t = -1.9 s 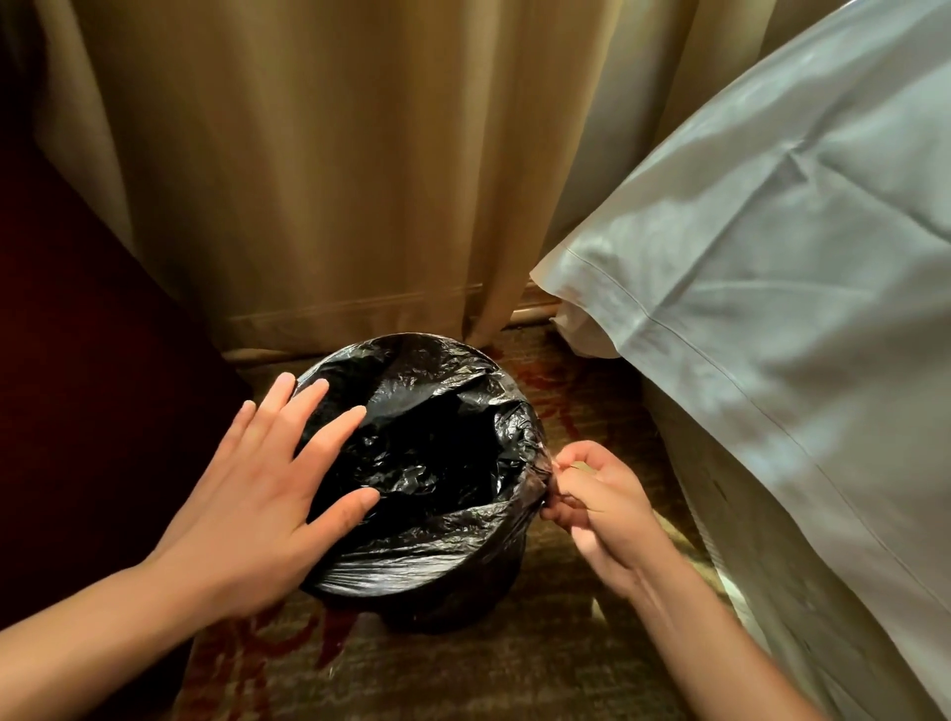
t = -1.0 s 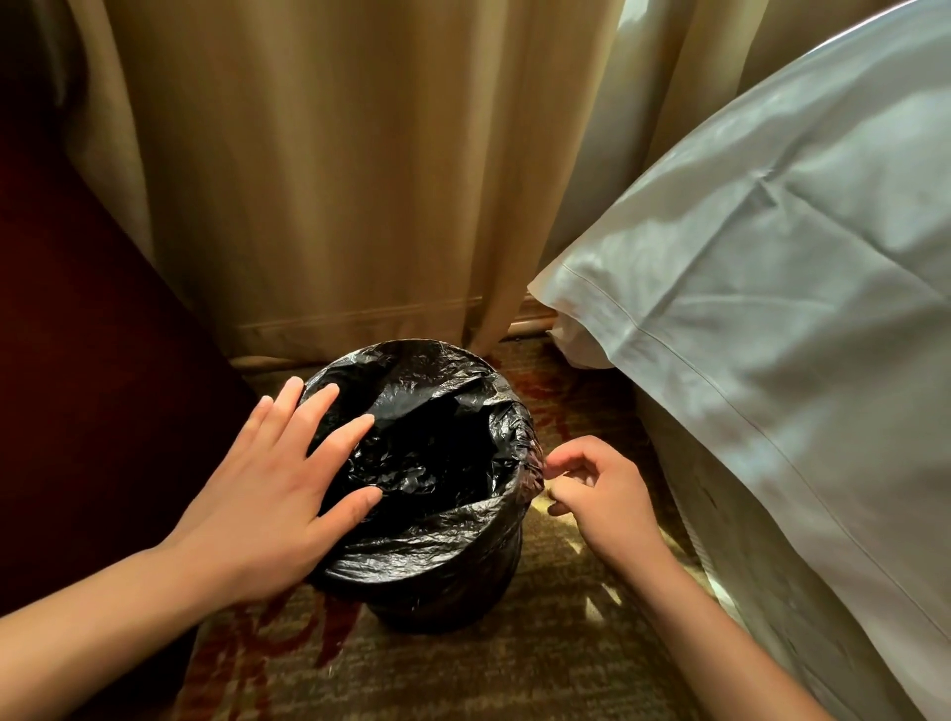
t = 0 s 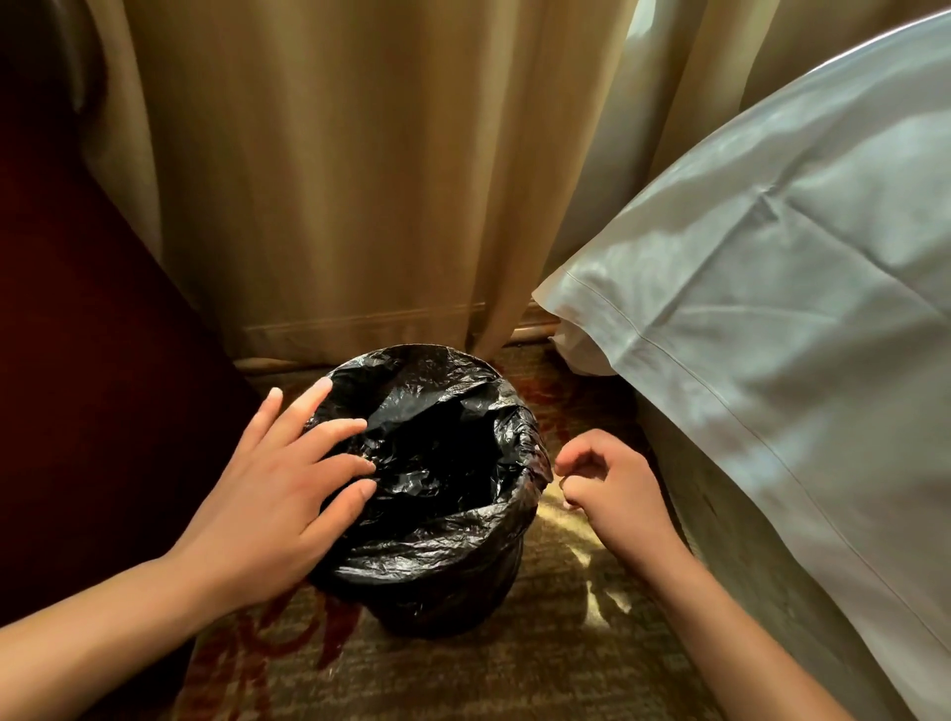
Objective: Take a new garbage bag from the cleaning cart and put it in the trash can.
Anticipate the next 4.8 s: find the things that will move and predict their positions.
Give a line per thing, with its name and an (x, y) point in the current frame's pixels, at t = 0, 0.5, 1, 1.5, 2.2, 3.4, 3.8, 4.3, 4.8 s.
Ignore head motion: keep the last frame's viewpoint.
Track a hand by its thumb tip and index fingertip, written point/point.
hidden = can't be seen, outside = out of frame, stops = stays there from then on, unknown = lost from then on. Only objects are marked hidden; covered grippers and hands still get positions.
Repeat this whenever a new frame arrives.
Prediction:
left hand: (369, 475)/(382, 469) (392, 529)/(374, 543) (379, 477)/(357, 477) (362, 440)/(362, 385) unknown
right hand: (566, 490)/(557, 471) (458, 473)/(442, 464) (442, 423)/(456, 431) (423, 396)/(426, 368) unknown

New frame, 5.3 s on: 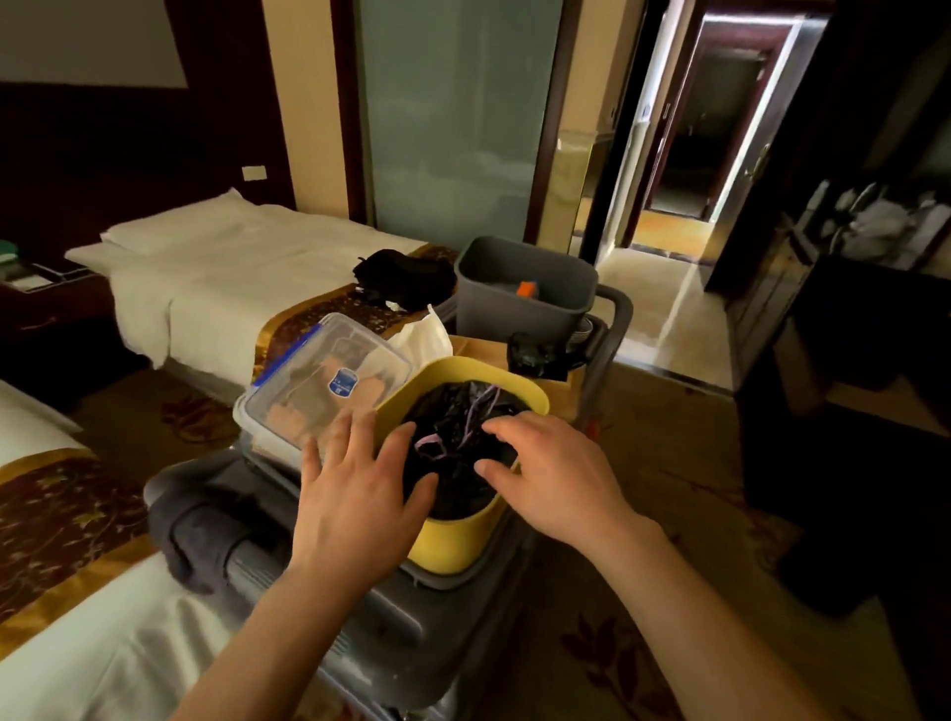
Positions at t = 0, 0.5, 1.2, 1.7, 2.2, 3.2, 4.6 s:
black garbage bag: (541, 357) (541, 357) (531, 351) (640, 301) (818, 344) outside outside
left hand: (437, 468)/(410, 422) (570, 404)/(526, 374) (554, 363)/(522, 349) (657, 305)/(606, 278) (755, 319)/(761, 322) (913, 334)/(900, 331) outside
right hand: (474, 453)/(479, 411) (589, 396)/(578, 370) (546, 363)/(531, 349) (658, 296)/(652, 291) (889, 310)/(884, 330) outside outside

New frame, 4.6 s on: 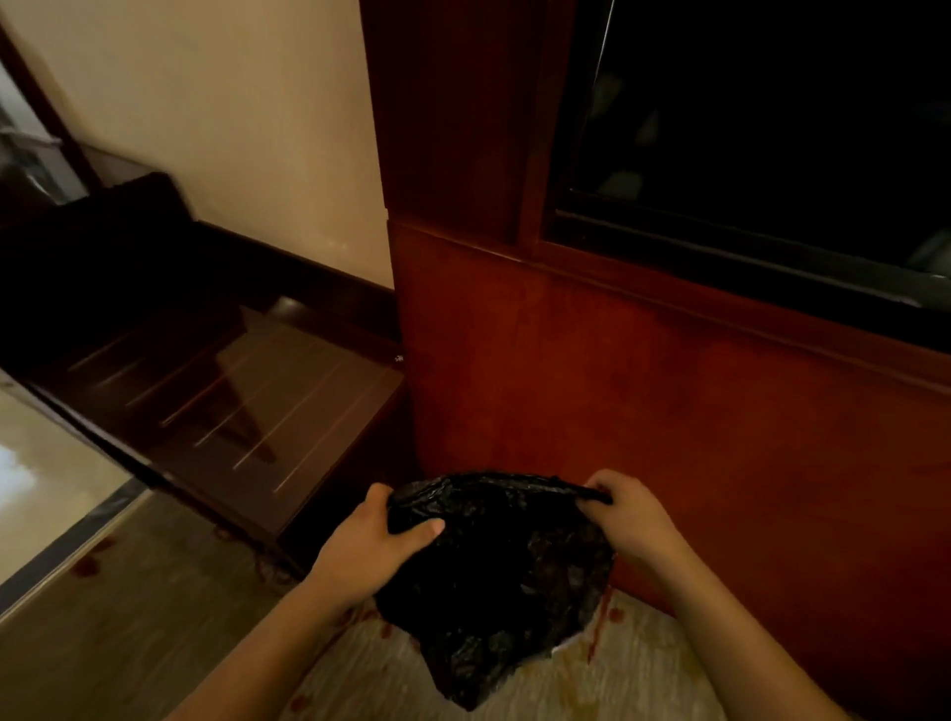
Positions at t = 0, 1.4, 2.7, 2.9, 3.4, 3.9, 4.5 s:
black garbage bag: (495, 572) (467, 559) (465, 579) (465, 580) (464, 591) stops
left hand: (440, 515)/(407, 501) (441, 585)/(448, 561) (435, 599)/(446, 551) (437, 600)/(449, 551) (445, 571)/(454, 541) (443, 575)/(444, 563) (444, 583)/(447, 568)
right hand: (576, 497)/(579, 508) (517, 540)/(525, 570) (521, 588)/(522, 584) (505, 589)/(519, 567) (464, 636)/(467, 642) (501, 589)/(501, 582) (498, 570)/(501, 568)

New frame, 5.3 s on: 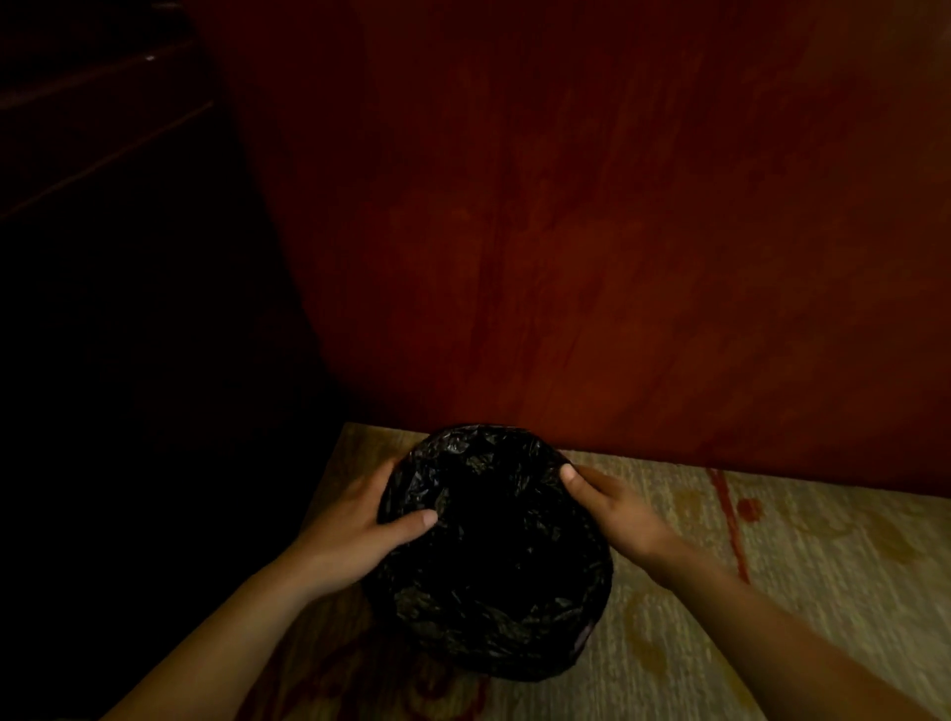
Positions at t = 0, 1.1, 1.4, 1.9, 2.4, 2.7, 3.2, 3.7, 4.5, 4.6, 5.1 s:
left hand: (436, 505)/(398, 448) (460, 687)/(421, 503) (475, 663)/(475, 514) (485, 558)/(432, 456) (483, 550)/(431, 462) (470, 552)/(411, 521) (473, 554)/(432, 514) (469, 546)/(415, 487) (475, 565)/(426, 473) (474, 564)/(424, 474) (461, 568)/(413, 493)
right hand: (562, 468)/(545, 461) (553, 617)/(579, 491) (579, 627)/(601, 499) (632, 632)/(628, 610) (603, 584)/(597, 595) (593, 600)/(590, 592) (561, 506)/(554, 467) (612, 539)/(596, 496) (575, 640)/(577, 590) (578, 619)/(578, 611) (595, 589)/(614, 626)

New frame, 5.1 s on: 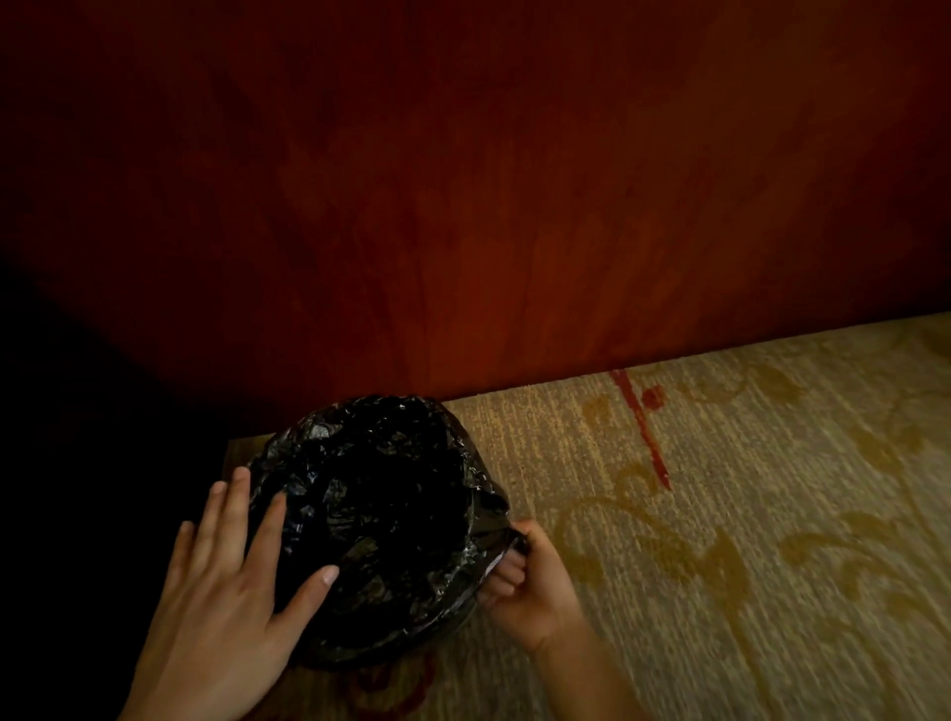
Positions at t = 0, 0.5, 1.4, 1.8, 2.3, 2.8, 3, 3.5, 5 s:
black garbage bag: (379, 528) (369, 527) (367, 527) (363, 528) (362, 527) (360, 526) (357, 525) (358, 528) (390, 518)
left hand: (336, 564)/(273, 500) (329, 560)/(271, 507) (334, 556)/(279, 509) (332, 558)/(286, 508) (329, 562)/(287, 508) (343, 554)/(294, 519) (341, 556)/(297, 520) (342, 556)/(292, 520) (355, 548)/(309, 478)
right hand: (497, 530)/(522, 560) (512, 522)/(507, 516) (487, 525)/(488, 531) (489, 525)/(494, 513) (479, 508)/(490, 530) (483, 506)/(494, 525) (482, 502)/(498, 510) (478, 540)/(469, 530) (500, 542)/(516, 540)

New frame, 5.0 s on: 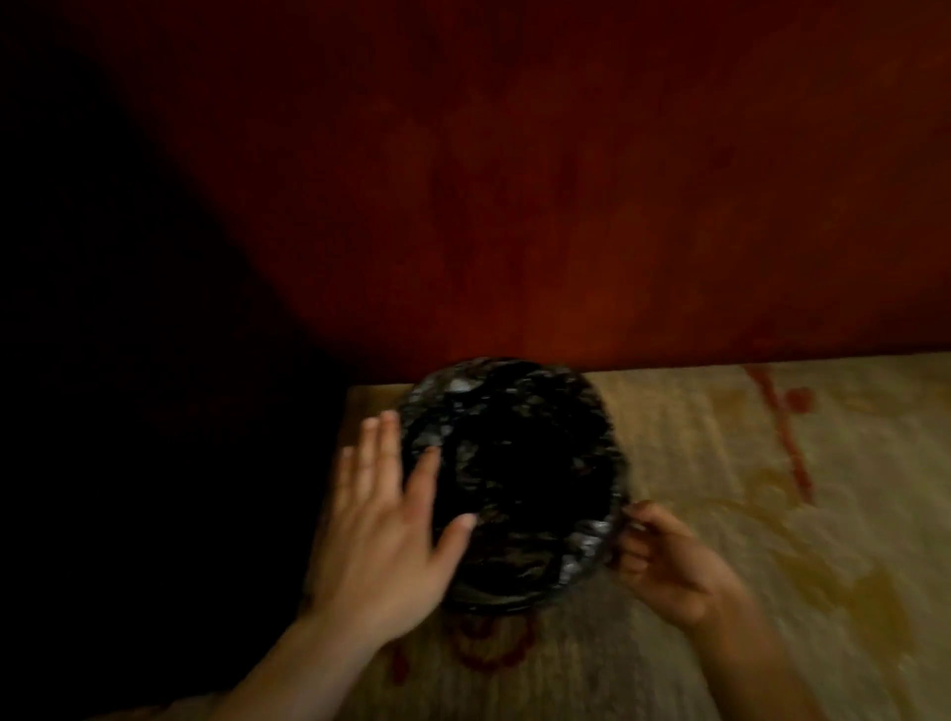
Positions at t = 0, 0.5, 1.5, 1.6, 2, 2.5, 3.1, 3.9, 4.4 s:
black garbage bag: (508, 482) (481, 485) (486, 485) (483, 485) (493, 483) (484, 480) stops
left hand: (480, 506)/(431, 431) (446, 509)/(400, 452) (453, 510)/(407, 464) (450, 512)/(407, 511) (447, 455)/(422, 393) (426, 440)/(362, 367) (395, 449)/(341, 397) (427, 462)/(370, 390) (456, 481)/(401, 400)
right hand: (622, 523)/(632, 524) (591, 514)/(587, 504) (595, 514)/(591, 511) (595, 517)/(591, 511) (581, 364)/(597, 325) (536, 383)/(540, 369) (616, 405)/(597, 368) (515, 396)/(541, 332) (483, 429)/(499, 345)

